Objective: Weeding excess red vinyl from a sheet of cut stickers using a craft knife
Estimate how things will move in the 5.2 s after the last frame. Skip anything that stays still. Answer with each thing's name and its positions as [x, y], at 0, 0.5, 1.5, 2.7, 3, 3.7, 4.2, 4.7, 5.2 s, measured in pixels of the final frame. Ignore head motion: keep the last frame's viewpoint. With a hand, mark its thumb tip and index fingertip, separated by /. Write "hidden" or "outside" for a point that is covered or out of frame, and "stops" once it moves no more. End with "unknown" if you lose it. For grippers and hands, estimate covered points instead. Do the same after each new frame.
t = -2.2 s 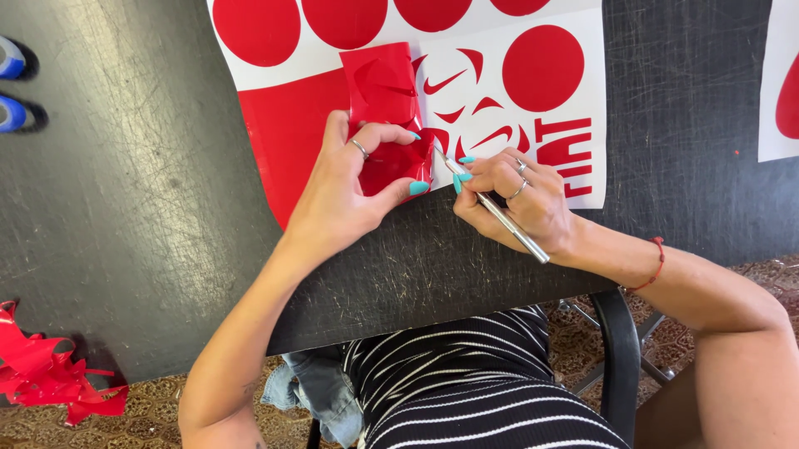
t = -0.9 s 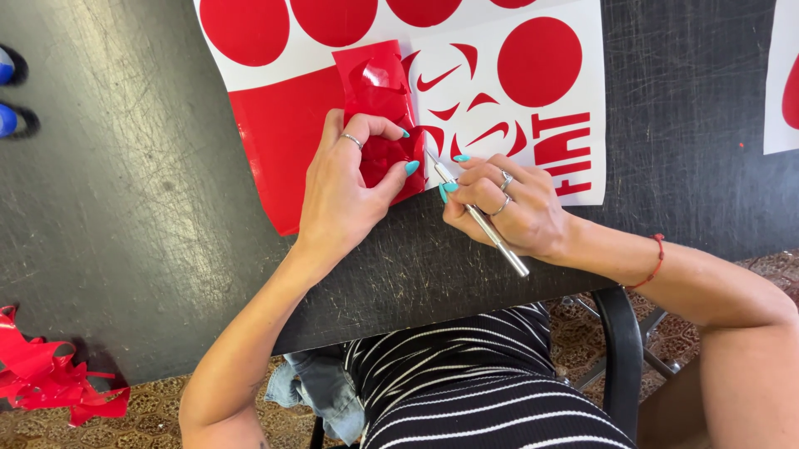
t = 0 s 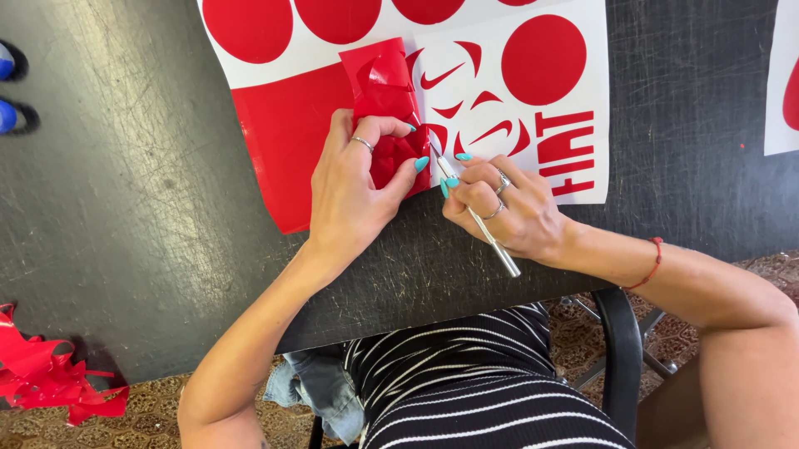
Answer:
silver craft knife: [473, 212] [479, 211] [461, 200] [453, 203] [455, 194] [443, 131] [446, 131] [452, 212] [447, 193]
white sheet of red stickers: [422, 87] [423, 86] [402, 90] [403, 93] [398, 94] [398, 78] [403, 85] [389, 96] [387, 95]
excess red vinyl strip: [387, 110] [387, 108] [374, 122] [338, 121] [347, 124] [341, 140] [328, 144] [314, 153] [320, 149]
left hand: [415, 164]/[404, 132] [417, 163]/[402, 134] [388, 163]/[387, 142] [339, 145]/[304, 70] [347, 98]/[340, 97] [333, 128]/[314, 146] [316, 152]/[325, 133] [299, 150]/[296, 132] [292, 143]/[309, 117]
right hand: [456, 182]/[462, 195] [459, 179]/[466, 194] [417, 222]/[438, 188] [408, 231]/[445, 201] [409, 206]/[444, 186] [432, 129]/[429, 122] [427, 132]/[438, 129] [421, 212]/[447, 211] [411, 209]/[421, 188]

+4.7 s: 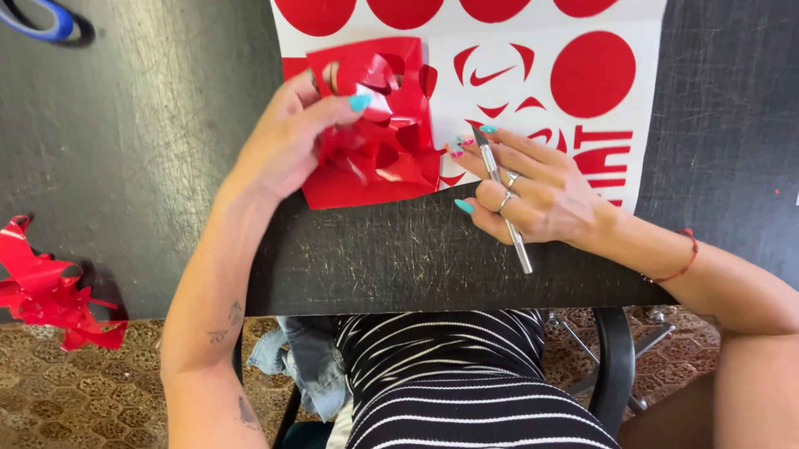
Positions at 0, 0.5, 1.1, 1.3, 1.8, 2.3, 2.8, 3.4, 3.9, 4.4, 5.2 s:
silver craft knife: [501, 200] [495, 182] [489, 193] [488, 192] [487, 188] [488, 187] [504, 147] [468, 158] [480, 163] [473, 169] [476, 178]
white sheet of red stickers: [464, 72] [461, 71] [470, 65] [475, 65] [477, 64] [478, 65] [458, 68] [444, 71] stops
excess red vinyl strip: [375, 117] [384, 113] [398, 115] [403, 112] [408, 112] [408, 113] [390, 119] [381, 120] [379, 117] [377, 117] [345, 116]
left hand: [360, 110]/[361, 92] [359, 101]/[379, 79] [422, 106]/[409, 119] [419, 120]/[411, 103] [419, 123]/[415, 91] [420, 123]/[417, 91] [393, 134]/[395, 106] [376, 134]/[384, 110] [378, 128]/[382, 104] [377, 128]/[379, 103] [356, 93]/[360, 20]
right hand: [470, 194]/[495, 198] [455, 192]/[471, 172] [481, 183]/[482, 181] [481, 183]/[483, 181] [482, 176]/[479, 188] [483, 171]/[481, 182] [469, 172]/[462, 148] [435, 192]/[452, 173] [438, 206]/[461, 184] [443, 206]/[439, 149] [441, 192]/[430, 162]

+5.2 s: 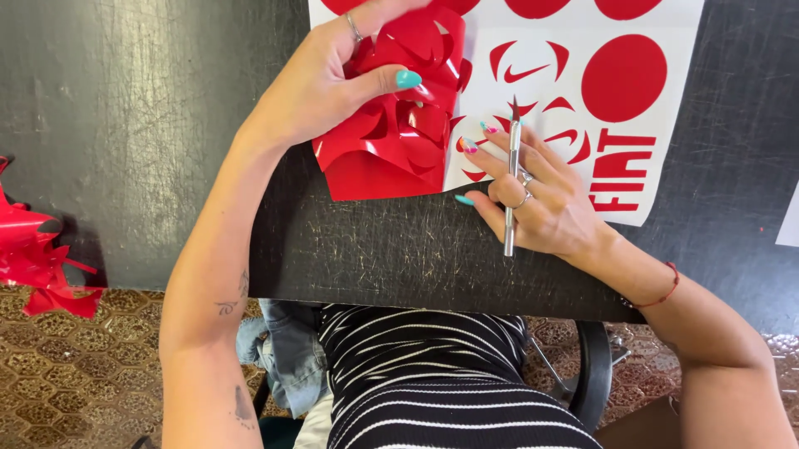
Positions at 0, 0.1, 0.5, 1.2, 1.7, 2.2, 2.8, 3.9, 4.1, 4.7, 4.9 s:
silver craft knife: [512, 177] [517, 170] [516, 145] [551, 131] [562, 97] [546, 120] [545, 118] [531, 102] [531, 101] [531, 141] [539, 131]
white sheet of red stickers: [499, 65] [499, 65] [508, 54] [508, 49] [497, 45] [494, 43] [493, 42] [498, 45] [504, 46] [510, 50] [511, 50]
excess red vinyl strip: [397, 95] [399, 95] [409, 103] [415, 113] [407, 105] [408, 102] [408, 103] [406, 107] [411, 108] [432, 115] [434, 114]
left hand: [416, 73]/outside [414, 63]/outside [399, 85]/[441, 55] [398, 103]/[427, 60] [396, 95]/[424, 54] [395, 94]/[425, 55] [394, 92]/[424, 55] [381, 106]/[421, 67] [381, 109]/[423, 58] [402, 120]/[451, 66] [404, 119]/[449, 68]
right hand: [470, 187]/[470, 155] [472, 175]/[477, 155] [491, 165]/[480, 126] [533, 114]/[517, 89] [533, 87]/[521, 86] [517, 108]/[510, 99] [519, 107]/[513, 100] [514, 98]/[505, 82] [514, 99]/[507, 79] [509, 125]/[498, 124] [519, 115]/[513, 111]

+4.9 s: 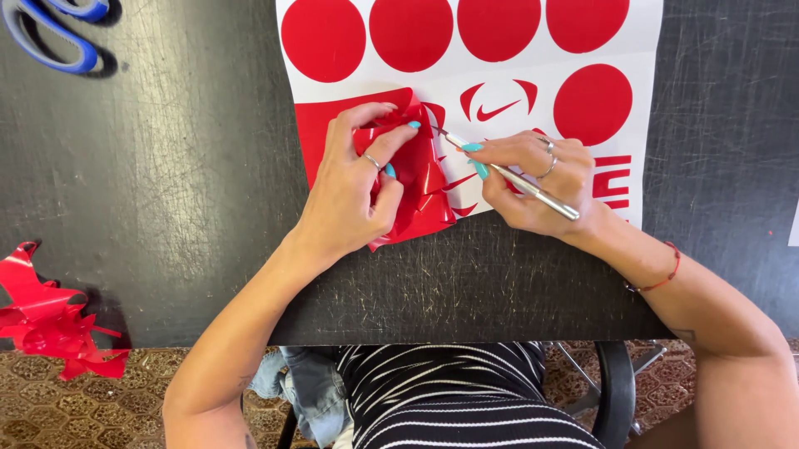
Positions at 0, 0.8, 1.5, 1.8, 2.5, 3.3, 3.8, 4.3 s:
silver craft knife: [508, 175] [493, 182] [487, 182] [488, 182] [486, 182] [463, 154] [474, 196] [468, 219]
white sheet of red stickers: [471, 102] [471, 103] [471, 104] [470, 105] [469, 104] [448, 119] [442, 118] [441, 122]
excess red vinyl strip: [406, 167] [405, 170] [403, 171] [405, 170] [385, 172] [351, 178] [348, 180] [344, 180]
left hand: [379, 174]/[414, 125] [370, 177]/[419, 120] [372, 175]/[412, 126] [373, 175]/[415, 121] [345, 170]/[386, 119] [322, 166]/[364, 112] [321, 164]/[355, 108] [311, 155]/[348, 107]
right hand: [488, 160]/[480, 159] [475, 167]/[464, 170] [474, 164]/[461, 166] [478, 167]/[466, 163] [474, 170]/[463, 164] [458, 167]/[421, 137] [463, 211]/[453, 207] [445, 255]/[458, 227]

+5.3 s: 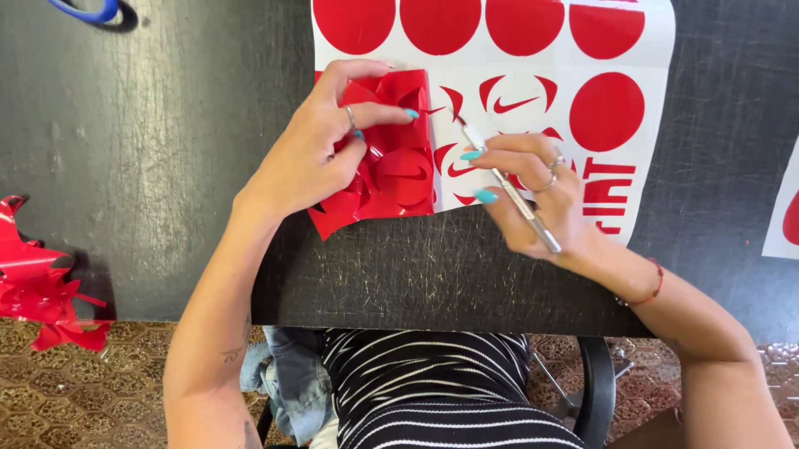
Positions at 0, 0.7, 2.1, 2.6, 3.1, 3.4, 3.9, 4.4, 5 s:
silver craft knife: [507, 182] [499, 190] [480, 177] [473, 174] [478, 173] [478, 172] [477, 173] [520, 154] [493, 182]
white sheet of red stickers: [484, 92] [491, 91] [489, 95] [483, 96] [486, 97] [486, 95] [483, 97] [476, 91] [482, 76]
excess red vinyl strip: [381, 150] [400, 150] [371, 147] [364, 134] [357, 141] [344, 144] [338, 142] [354, 153] [368, 146]
left hand: [342, 141]/[411, 119] [374, 148]/[427, 138] [331, 123]/[378, 87] [346, 100]/[304, 10] [345, 114]/[352, 100] [327, 119]/[340, 114] [314, 122]/[335, 106] [310, 144]/[360, 99] [345, 131]/[364, 120]
right hand: [486, 183]/[480, 159] [482, 173]/[480, 169] [460, 185]/[448, 180] [456, 183]/[437, 154] [451, 184]/[439, 162] [448, 183]/[438, 161] [447, 185]/[437, 163] [499, 164]/[482, 150] [467, 167]/[453, 160]

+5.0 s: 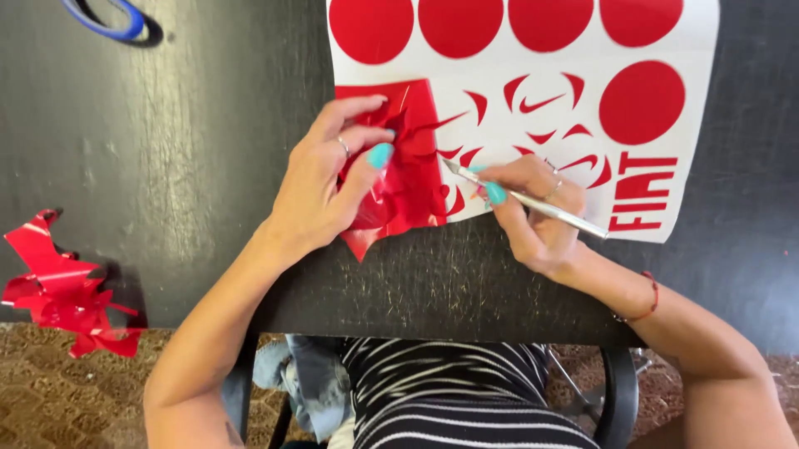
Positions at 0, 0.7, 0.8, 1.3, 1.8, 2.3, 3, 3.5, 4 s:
silver craft knife: [524, 200] [516, 219] [516, 219] [508, 220] [508, 219] [508, 216] [511, 217] [493, 174] [519, 163]
left hand: [376, 152]/[392, 137] [424, 166]/[394, 129] [424, 167]/[395, 131] [422, 166]/[396, 129] [423, 167]/[394, 130] [420, 167]/[394, 129] [389, 171]/[408, 109] [406, 163]/[403, 113] [400, 171]/[395, 116]
right hand: [498, 185]/[482, 177] [497, 201]/[497, 204] [496, 202]/[496, 205] [492, 205]/[491, 202] [491, 202]/[490, 202] [488, 199]/[491, 198] [489, 200]/[492, 198] [475, 178]/[458, 146] [508, 156]/[491, 132]

